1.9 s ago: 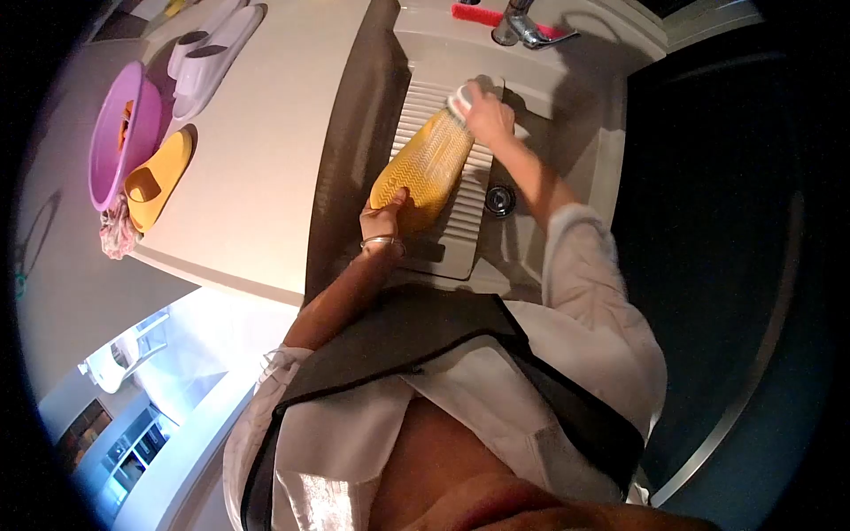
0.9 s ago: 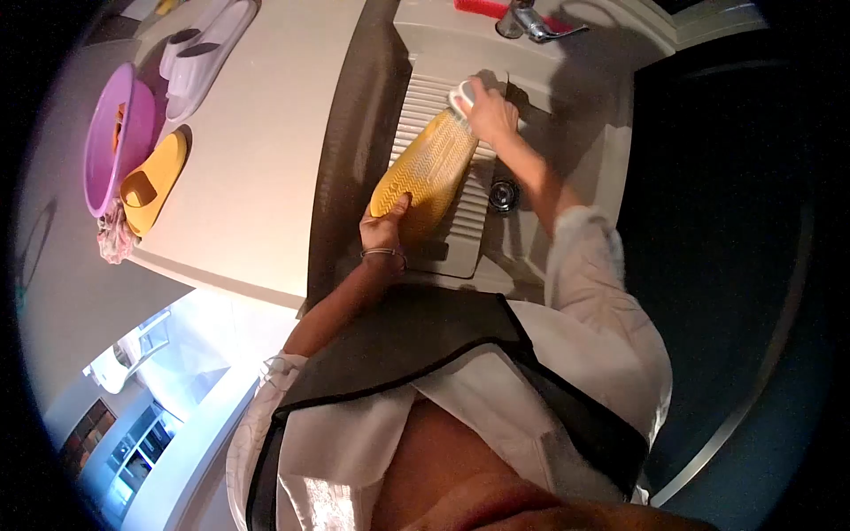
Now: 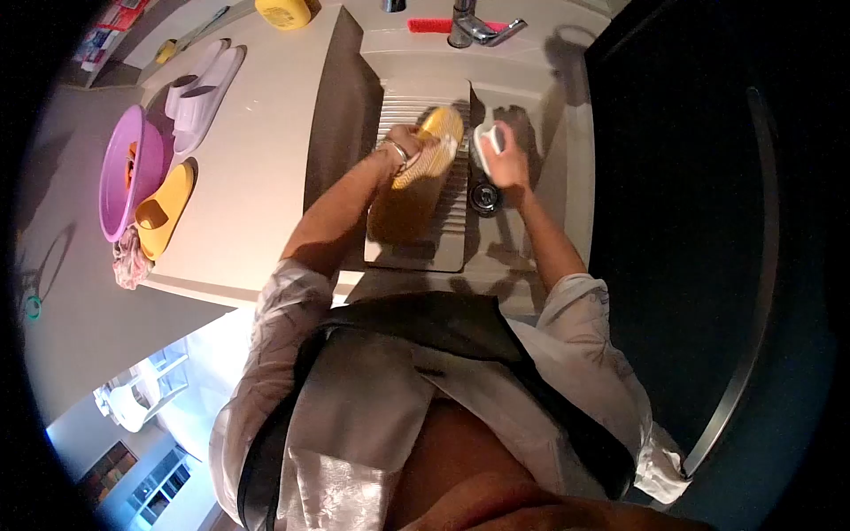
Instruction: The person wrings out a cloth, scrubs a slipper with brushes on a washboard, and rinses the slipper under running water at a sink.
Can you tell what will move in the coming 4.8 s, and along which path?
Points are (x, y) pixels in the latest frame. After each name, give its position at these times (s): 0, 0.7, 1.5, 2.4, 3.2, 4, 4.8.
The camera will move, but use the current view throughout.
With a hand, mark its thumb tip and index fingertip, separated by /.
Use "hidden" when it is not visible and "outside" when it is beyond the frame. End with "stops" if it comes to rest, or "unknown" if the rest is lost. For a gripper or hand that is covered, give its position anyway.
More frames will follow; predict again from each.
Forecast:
yellow slipper: (416, 179) (401, 203) (405, 203) (405, 180) (393, 206) (408, 174) (399, 172)
white and grey scrub brush: (490, 143) (395, 168) (406, 164) (472, 135) (381, 178) (457, 120) (424, 123)
left hand: (433, 137)/(420, 135) (378, 209)/(381, 204) (388, 227)/(379, 213) (372, 216)/(370, 210) (374, 215)/(365, 205) (383, 224)/(374, 213) (377, 204)/(375, 198)
right hand: (482, 139)/(495, 125) (400, 172)/(402, 145) (423, 156)/(421, 132) (463, 140)/(470, 120) (385, 173)/(384, 147) (458, 128)/(466, 108) (410, 139)/(418, 116)

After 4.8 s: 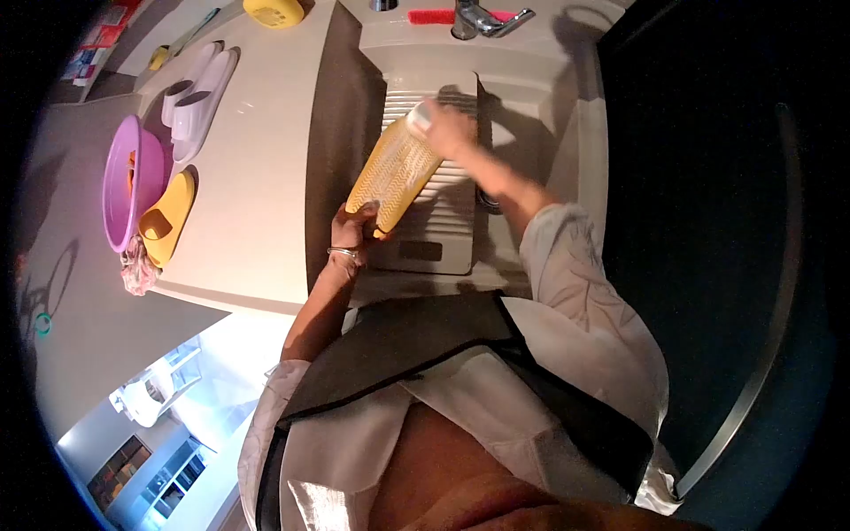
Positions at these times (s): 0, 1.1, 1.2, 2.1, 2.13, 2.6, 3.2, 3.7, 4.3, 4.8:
yellow slipper: (397, 173) (351, 190) (362, 193) (386, 188) (390, 191) (400, 202) (403, 184) (415, 171) (420, 185) (441, 181)
white and grey scrub brush: (422, 119) (329, 177) (336, 180) (441, 169) (465, 167) (497, 160) (446, 139) (455, 118) (464, 128) (456, 137)
left hand: (374, 208)/(372, 200) (369, 188)/(348, 167) (375, 187)/(352, 159) (323, 186)/(347, 177) (322, 191)/(344, 181) (355, 213)/(362, 201) (374, 213)/(372, 201) (384, 228)/(374, 205) (384, 241)/(372, 205) (445, 166)/(430, 154)
right hand: (408, 137)/(416, 112) (339, 199)/(319, 148) (347, 175)/(330, 128) (439, 179)/(447, 152) (461, 174)/(470, 150) (482, 157)/(495, 134) (447, 152)/(458, 127) (458, 131)/(461, 105) (458, 126)/(468, 102) (461, 131)/(472, 104)

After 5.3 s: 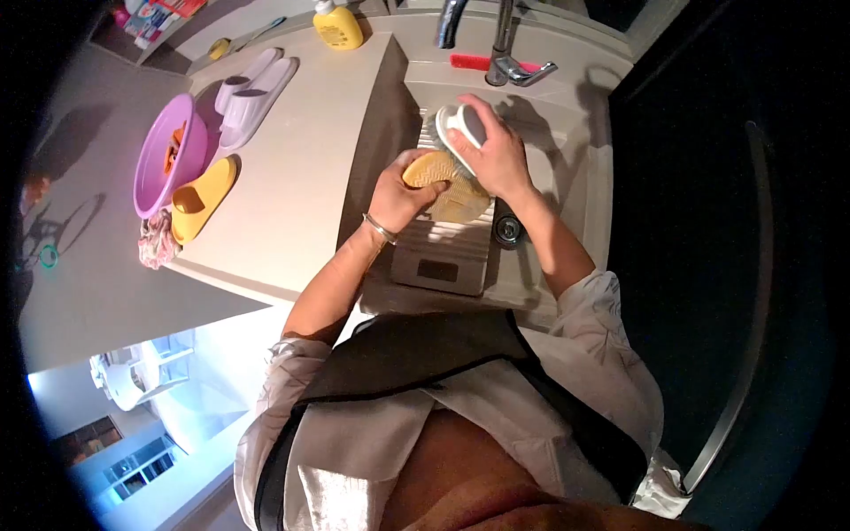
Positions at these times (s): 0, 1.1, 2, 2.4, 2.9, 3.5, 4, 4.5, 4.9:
yellow slipper: (448, 186) (423, 201) (426, 188) (421, 176) (423, 168) (440, 195) (450, 200) (448, 204) (451, 197)
white and grey scrub brush: (462, 133) (396, 163) (469, 173) (519, 206) (547, 166) (488, 151) (447, 135) (446, 160) (486, 127)
left hand: (442, 180)/(437, 166) (429, 205)/(423, 192) (411, 200)/(406, 188) (364, 218)/(367, 189) (379, 189)/(383, 174) (448, 229)/(448, 200) (452, 217)/(457, 196) (455, 226)/(456, 192) (453, 210)/(463, 190)
right hand: (453, 131)/(469, 97) (405, 174)/(400, 133) (464, 172)/(467, 145) (510, 174)/(527, 161) (559, 152)/(544, 151) (477, 147)/(492, 139) (440, 141)/(456, 124) (449, 150)/(462, 131) (473, 142)/(482, 123)

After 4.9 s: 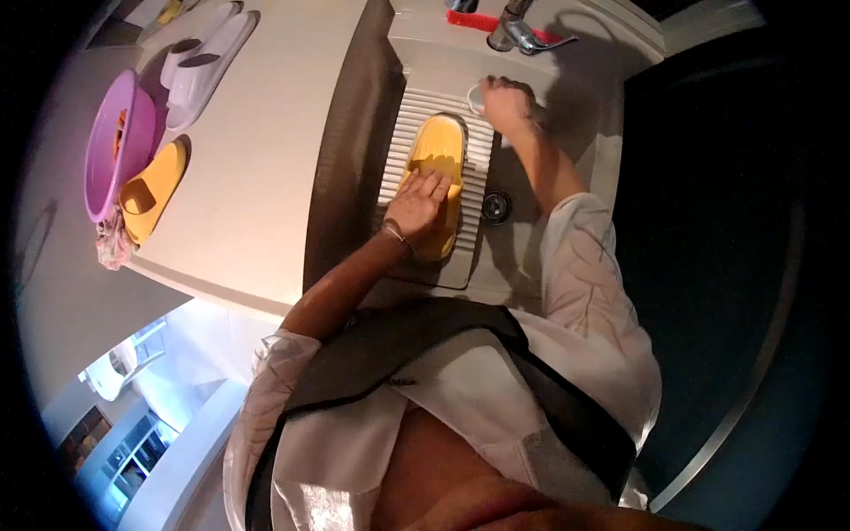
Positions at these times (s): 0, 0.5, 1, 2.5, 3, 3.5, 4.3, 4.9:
yellow slipper: (434, 182) (430, 198) (429, 210) (427, 169) (419, 174) (421, 172) (416, 183) (417, 186)
white and grey scrub brush: (479, 98) (408, 148) (411, 156) (541, 134) (518, 130) (464, 103) (463, 124) (439, 176)
left hand: (435, 197)/(449, 174) (439, 208)/(450, 184) (448, 233)/(446, 190) (462, 167)/(446, 155) (427, 152)/(418, 153) (422, 153)/(419, 158) (427, 171)/(430, 163) (384, 143)/(430, 161)
right hand: (463, 113)/(475, 92) (407, 154)/(415, 124) (409, 166)/(416, 140) (531, 120)/(549, 119) (510, 125)/(530, 120) (452, 118)/(471, 100) (449, 128)/(467, 112) (435, 180)/(457, 157)

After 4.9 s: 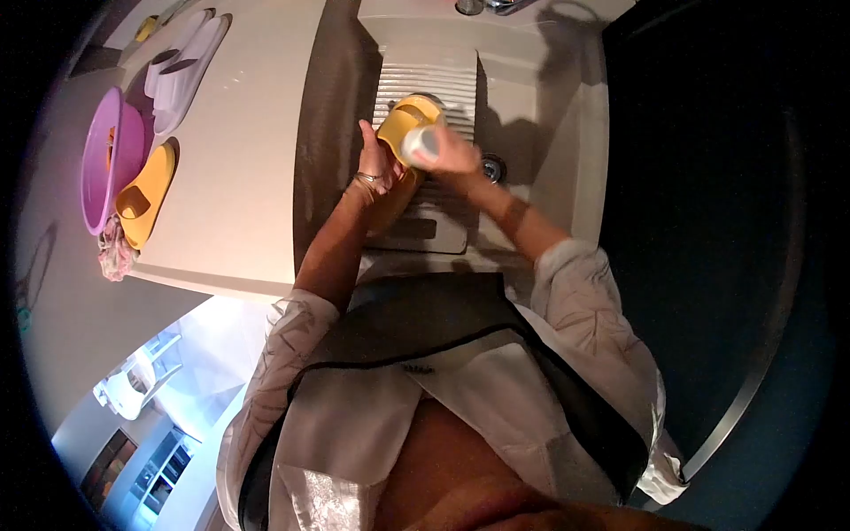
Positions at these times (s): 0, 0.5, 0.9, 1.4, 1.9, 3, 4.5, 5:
yellow slipper: (401, 157) (403, 168) (415, 171) (419, 160) (446, 160) (420, 169) (413, 173) (410, 189)
white and grey scrub brush: (422, 143) (484, 108) (443, 108) (450, 104) (522, 88) (442, 82) (446, 128) (268, 117)
left hand: (362, 118)/(412, 130) (391, 133)/(415, 141) (467, 160)/(461, 165) (473, 166)/(465, 160) (430, 134)/(444, 142) (387, 128)/(425, 138) (413, 152)/(417, 164) (434, 183)/(439, 187)
right hand: (418, 148)/(439, 122) (468, 113)/(490, 97) (431, 129)/(449, 100) (446, 121)/(458, 85) (503, 93)/(525, 79) (428, 100)/(442, 80) (436, 142)/(448, 117) (269, 136)/(268, 91)

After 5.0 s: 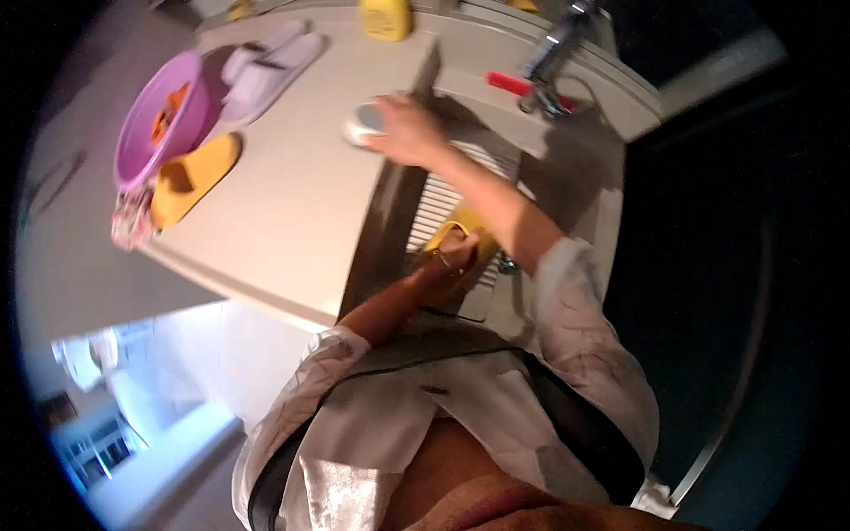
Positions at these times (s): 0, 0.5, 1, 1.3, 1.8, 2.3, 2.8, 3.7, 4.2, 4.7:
yellow slipper: (460, 235) (471, 186) (485, 172) (490, 185) (480, 165) (490, 178) (526, 170) (486, 184) (506, 194) (496, 156)
white and grey scrub brush: (368, 125) (396, 103) stops
chrome faucet lever: (571, 110) (586, 100) (602, 94) (589, 112) (589, 112) (589, 112) (589, 112) (589, 112) (589, 112) (598, 98)
left hand: (484, 234)/(484, 240) (477, 164)/(483, 174) (487, 145)/(497, 152) (485, 160)/(497, 160) (499, 165)/(499, 161) (464, 190)/(447, 176) (475, 158)/(470, 146) (468, 179)/(489, 183) (450, 166)/(466, 174) (489, 145)/(483, 144)
right hand: (372, 139)/(382, 101) (583, 91)/(593, 91) (602, 87)/(605, 89) (590, 111)/(595, 113) (488, 178)/(475, 181) (503, 190)/(487, 190) (569, 190)/(557, 184) (519, 210)/(499, 194) (569, 189)/(556, 179) (578, 80)/(586, 92)

